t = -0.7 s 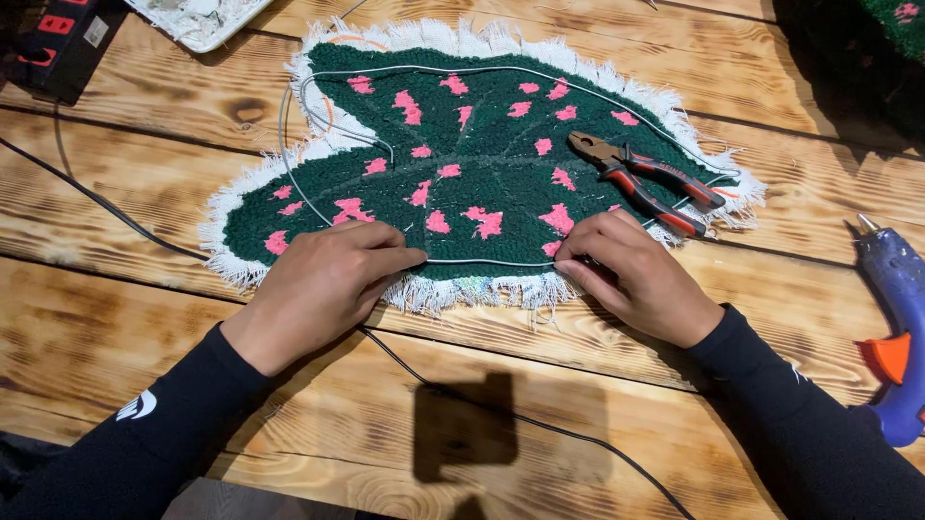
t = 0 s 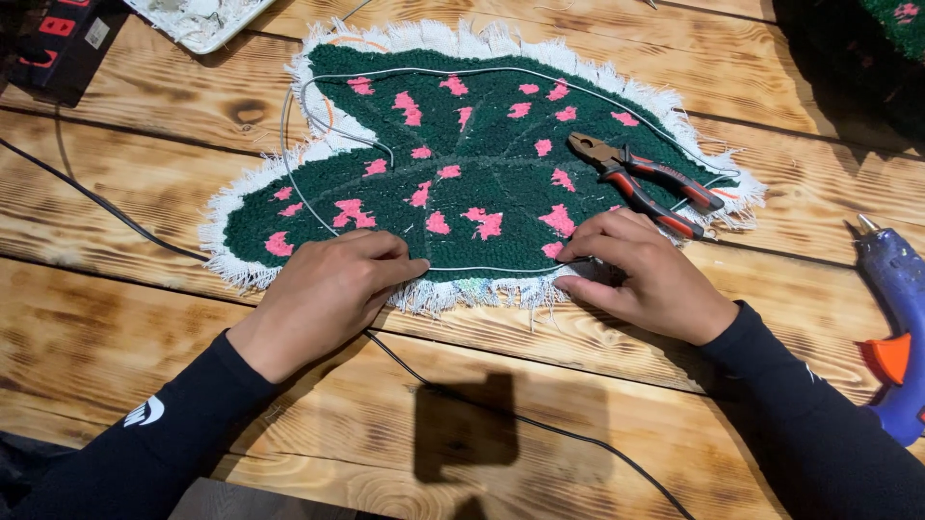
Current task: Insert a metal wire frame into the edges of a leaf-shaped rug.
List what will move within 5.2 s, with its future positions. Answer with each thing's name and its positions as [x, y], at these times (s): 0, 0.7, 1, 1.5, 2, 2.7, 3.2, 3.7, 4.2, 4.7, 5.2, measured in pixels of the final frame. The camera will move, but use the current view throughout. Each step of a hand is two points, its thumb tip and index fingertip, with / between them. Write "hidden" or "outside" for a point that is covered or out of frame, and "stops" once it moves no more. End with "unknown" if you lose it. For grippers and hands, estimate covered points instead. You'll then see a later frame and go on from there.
bent silver metal wire: [484, 269] [486, 269] [489, 270] [496, 273] [502, 275] [509, 274] [506, 276] [474, 277] [470, 280] stops
left hand: [393, 292]/[420, 270] [453, 281]/[454, 263] [474, 280]/[463, 278] [485, 283]/[473, 285] [491, 281]/[469, 287] [503, 278]/[472, 284] [496, 284]/[464, 293] [445, 304]/[449, 277] [409, 307]/[432, 275] [409, 299]/[413, 292] [407, 298]/[412, 293]
right hand: [564, 288]/[565, 263] [523, 283]/[527, 274] [542, 285]/[546, 269] [543, 284]/[549, 276] [531, 283]/[551, 273] [530, 281]/[558, 273] [527, 281]/[557, 274] [512, 300]/[494, 279] [507, 287]/[498, 276] stops

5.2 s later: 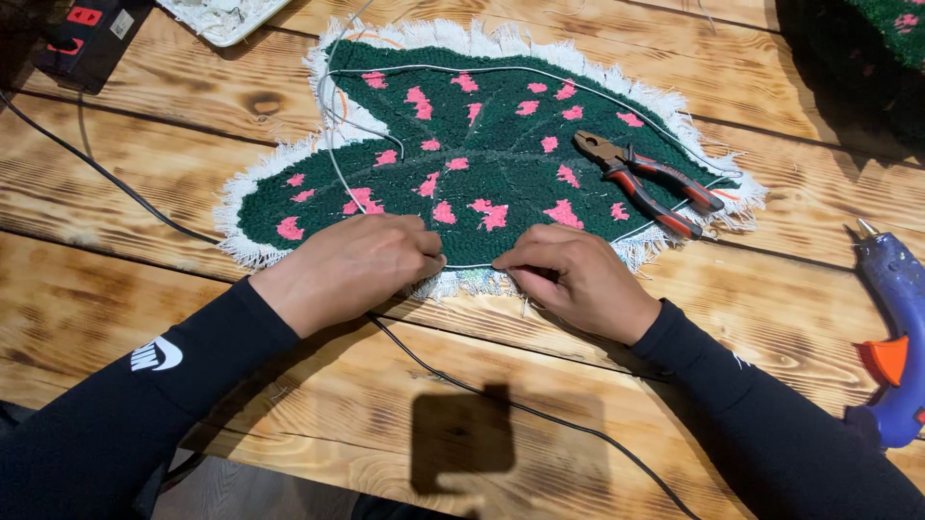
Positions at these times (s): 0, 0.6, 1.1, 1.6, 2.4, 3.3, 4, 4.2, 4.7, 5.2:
bent silver metal wire: [471, 267] [459, 267] [427, 263] [421, 261] [421, 260] [409, 257] [408, 259] [406, 260] [386, 258] [385, 252]
left hand: [411, 280]/[417, 277] [374, 268]/[399, 252] [383, 267]/[397, 244] [403, 260]/[384, 249] [415, 261]/[378, 255] [389, 256]/[364, 230] [391, 263]/[349, 252] [388, 260]/[345, 254] [338, 257]/[320, 247] [375, 258]/[340, 243]
right hand: [515, 276]/[502, 267] [500, 287]/[490, 266] [443, 318]/[443, 264] [433, 321]/[434, 261] [428, 322]/[431, 259] [423, 327]/[422, 259] [419, 329]/[421, 262] [419, 328]/[421, 262] [396, 333]/[399, 259] [390, 326]/[395, 248]

